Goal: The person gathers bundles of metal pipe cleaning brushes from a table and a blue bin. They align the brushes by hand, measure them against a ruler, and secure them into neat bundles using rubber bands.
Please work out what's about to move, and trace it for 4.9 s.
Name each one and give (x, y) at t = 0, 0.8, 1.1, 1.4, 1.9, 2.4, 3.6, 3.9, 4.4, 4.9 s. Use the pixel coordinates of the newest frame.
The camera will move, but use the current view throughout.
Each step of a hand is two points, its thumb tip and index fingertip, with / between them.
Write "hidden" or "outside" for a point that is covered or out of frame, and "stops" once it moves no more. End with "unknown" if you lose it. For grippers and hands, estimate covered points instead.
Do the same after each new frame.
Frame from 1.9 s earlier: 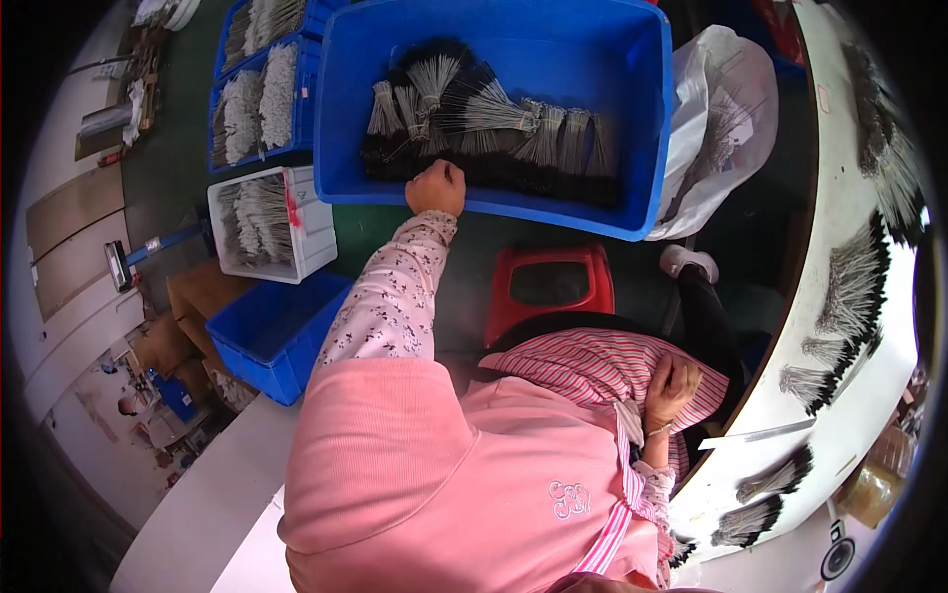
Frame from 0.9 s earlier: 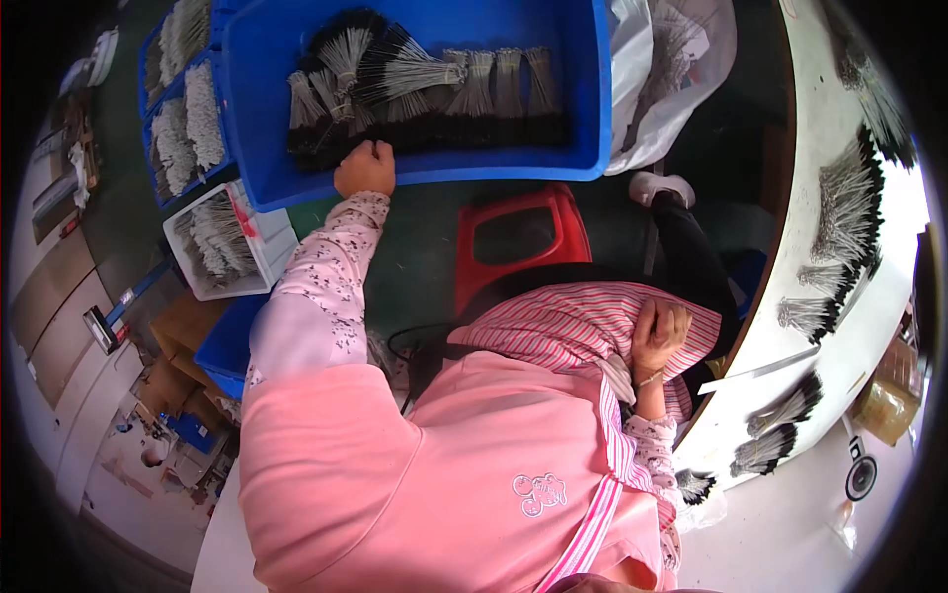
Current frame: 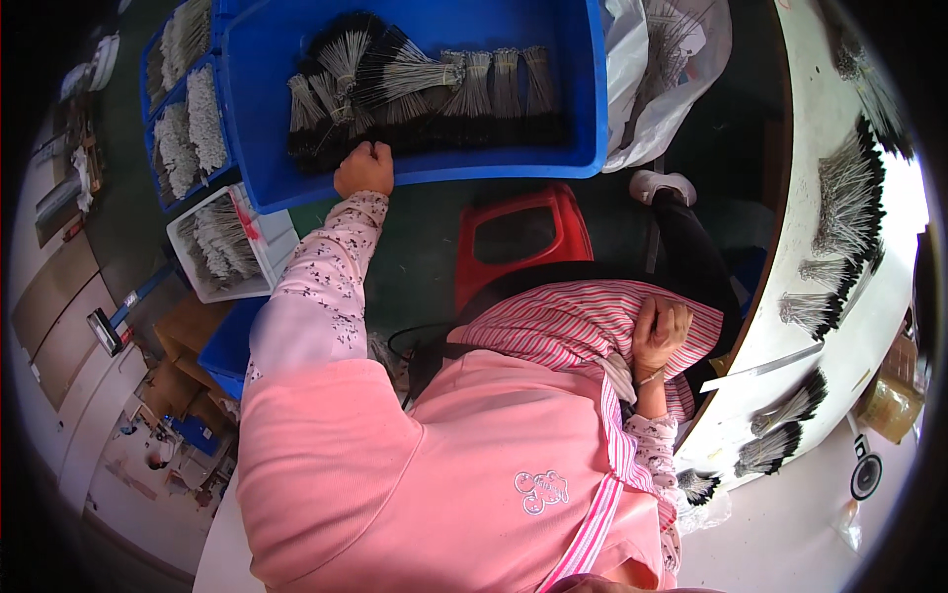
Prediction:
bundle of black-tipped wire brushes: (406, 74) (406, 74) (406, 74) (379, 73) (352, 51) outside (761, 372) (764, 377) (741, 415) (732, 400)
steel ruler: (763, 366) (763, 366) (763, 366) (763, 366) (763, 366) (771, 357) (711, 442) (706, 444) (717, 470) (717, 470)
yellow rubber band: hidden hidden hidden hidden hidden hidden (708, 384) (710, 383) (700, 398) (692, 411)
left hand: (378, 143)/(373, 157) (380, 144)/(374, 156) (428, 91)/(430, 110) (433, 40)/(447, 49) (370, 47)/(379, 48) (643, 99)/(625, 88) (711, 394)/(739, 363) (715, 391)/(743, 364) (708, 430)/(713, 404) (716, 397)/(708, 398)
right hand: (652, 300)/(654, 301) (653, 300)/(655, 299) (648, 299)/(650, 301) (634, 294)/(646, 289) (651, 314)/(658, 318) (706, 352)/(680, 337) (631, 452)/(632, 450) (641, 449)/(641, 445) (676, 454)/(682, 451) (685, 429)/(693, 428)

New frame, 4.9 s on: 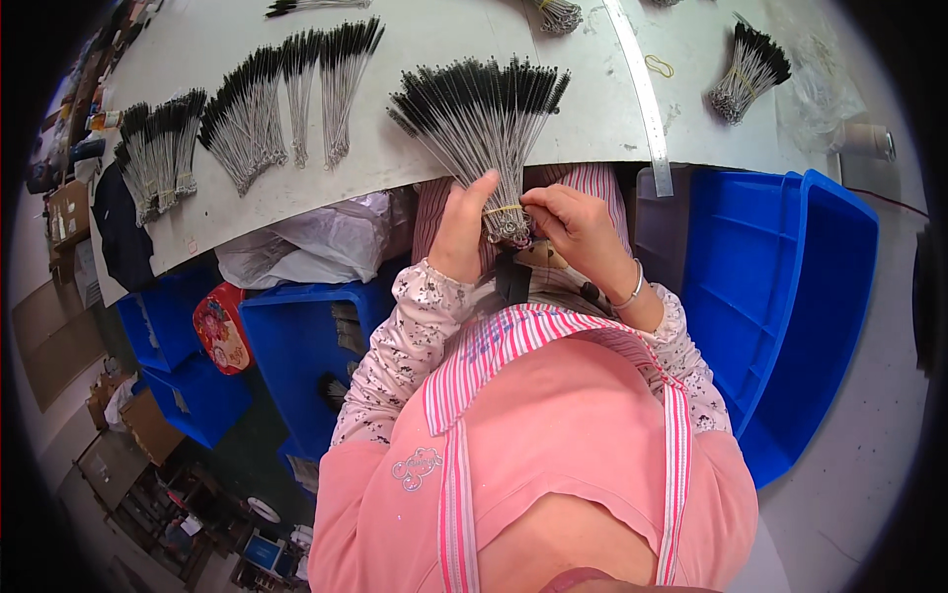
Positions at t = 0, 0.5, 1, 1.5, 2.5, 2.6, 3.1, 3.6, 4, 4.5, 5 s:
bundle of black-tipped wire brushes: (486, 141) (482, 141) (480, 140) (480, 141) (481, 146) (485, 150) (493, 135) (505, 131) (501, 127) (470, 132) (491, 130)
yellow rubber band: (502, 211) (496, 212) (492, 209) (489, 213) (484, 214) (492, 217) hidden hidden hidden hidden (535, 185)
left hand: (484, 172)/(504, 171) (490, 177)/(494, 164) (487, 172)/(490, 162) (483, 175)/(484, 163) (485, 185)/(494, 183) (492, 186)/(501, 186) (513, 196)/(528, 183) (533, 161)/(526, 159) (532, 163)/(531, 147) (521, 153)/(526, 152) (526, 147)/(540, 152)
right hand: (535, 210)/(530, 199) (523, 213)/(516, 203) (518, 212)/(513, 201) (514, 216)/(509, 207) (507, 219)/(516, 211) (520, 214)/(524, 188) (537, 246)/(552, 236) (539, 222)/(561, 216) (532, 225)/(544, 216) (539, 231)/(560, 227) (538, 242)/(544, 236)

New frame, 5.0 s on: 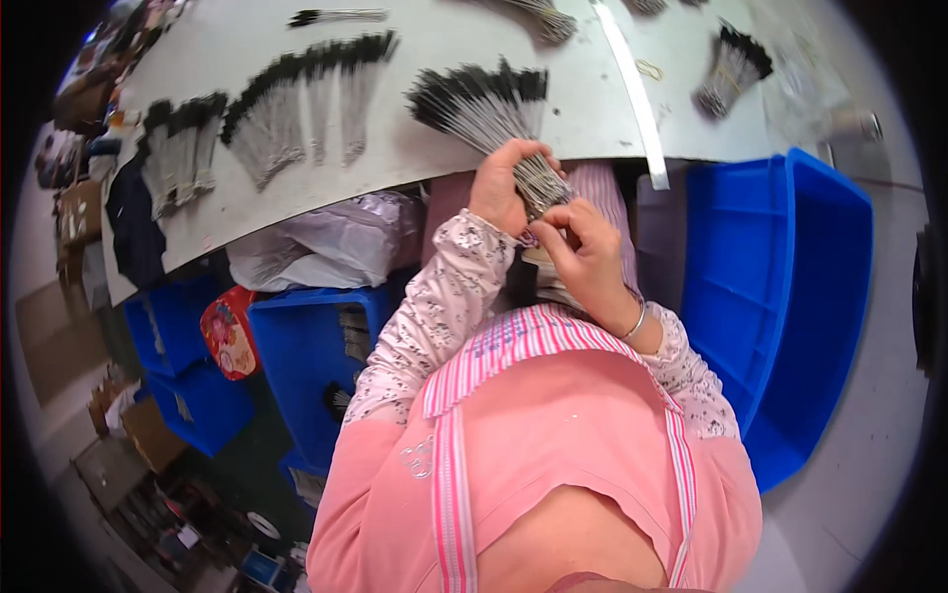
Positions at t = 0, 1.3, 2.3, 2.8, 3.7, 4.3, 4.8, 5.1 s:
bundle of black-tipped wire brushes: (499, 126) (526, 126) (525, 133) (524, 136) (523, 148) (534, 144) (528, 133) (527, 134)
yellow rubber band: (539, 178) (564, 183) (555, 176) (569, 185) (561, 198) (562, 206) (581, 194) (583, 205)
left hand: (531, 146)/(543, 151) (557, 133)/(562, 150) (533, 118)/(557, 142) (548, 140)/(557, 147) (543, 156)/(554, 161) (548, 161)/(567, 148) (564, 159)/(572, 155) (561, 158)/(570, 144)
right hand: (542, 228)/(548, 223) (558, 262)/(554, 239) (612, 220)/(622, 214) (602, 223)/(615, 221) (596, 219)/(593, 218) (556, 249)/(555, 255) (580, 236)/(587, 236) (635, 207)/(625, 217)

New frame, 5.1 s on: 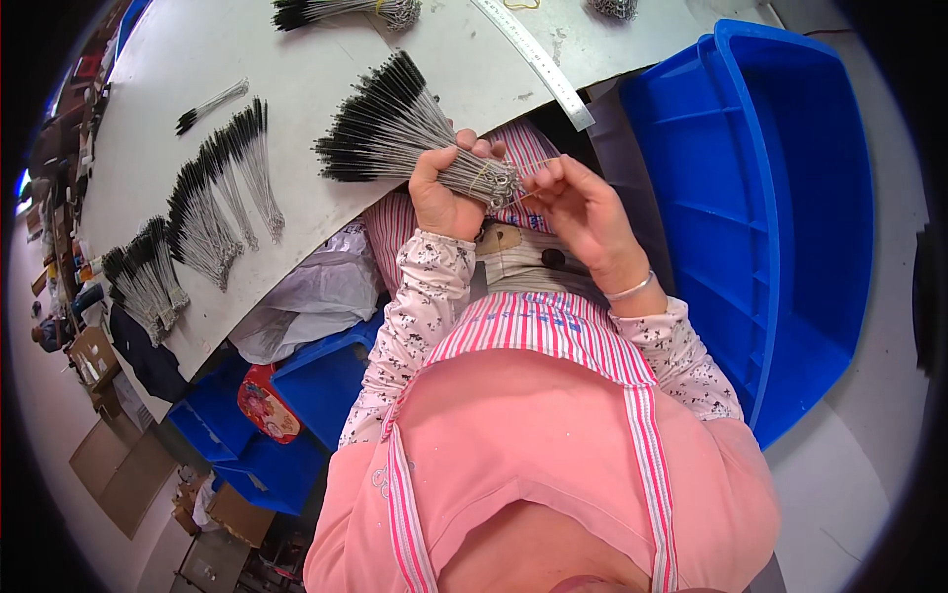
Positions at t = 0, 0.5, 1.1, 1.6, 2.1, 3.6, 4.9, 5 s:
bundle of black-tipped wire brushes: (407, 141) (400, 134) (423, 133) (420, 126) (409, 133) (385, 140) (374, 142) (371, 140)
yellow rubber band: (504, 184) (480, 156) (509, 169) (507, 203) (490, 203) hidden outside outside
left hand: (454, 148)/(460, 127) (439, 123)/(450, 117) (456, 152)/(473, 135) (451, 143)/(474, 134) (427, 146)/(451, 125) (405, 158)/(429, 143) (375, 158)/(415, 138) (377, 155)/(410, 139)
right hand: (564, 161)/(556, 177) (515, 205)/(512, 215) (529, 165)/(526, 163) (513, 219)/(509, 208) (508, 202)/(512, 198) (504, 149)/(515, 140) (445, 89)/(462, 105) (414, 118)/(423, 140)

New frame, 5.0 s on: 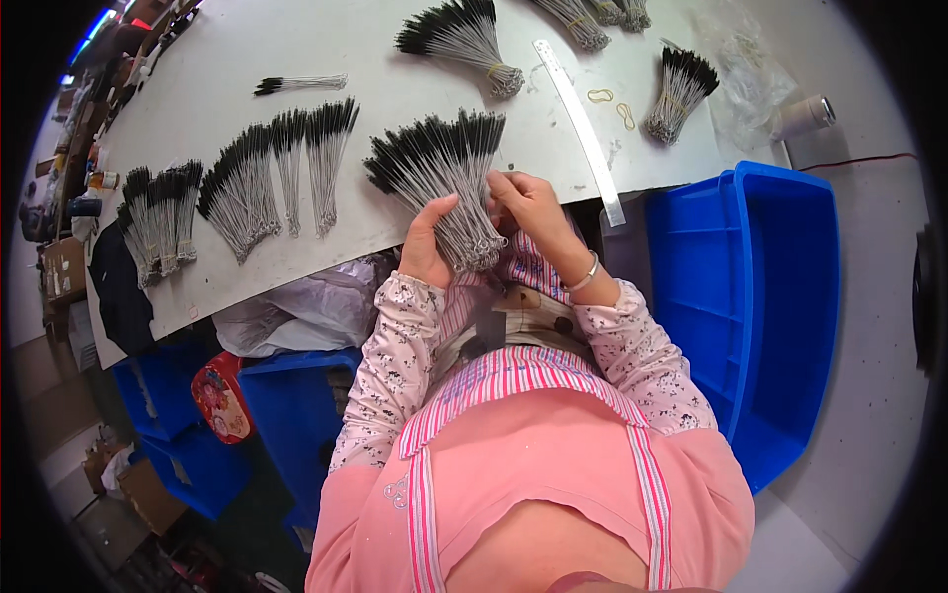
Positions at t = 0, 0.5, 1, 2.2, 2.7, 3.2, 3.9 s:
bundle of black-tipped wire brushes: (447, 181) (456, 189) (466, 192) (462, 192) (609, 176) (560, 192) (575, 171)
half bundle of black-tipped wire brushes: hidden hidden hidden hidden (425, 178) (415, 152) (426, 185)
left hand: (451, 195)/(477, 192) (453, 201)/(468, 195) (462, 216)/(469, 207) (473, 210)/(477, 203) (465, 202)/(458, 200) (437, 186)/(382, 173) (495, 72)/(439, 41)
right hand: (492, 175)/(488, 196) (496, 179)/(488, 184) (489, 189)/(483, 190) (488, 199)/(486, 194) (585, 172)/(584, 181) (540, 200)/(537, 202) (557, 178)/(552, 182)

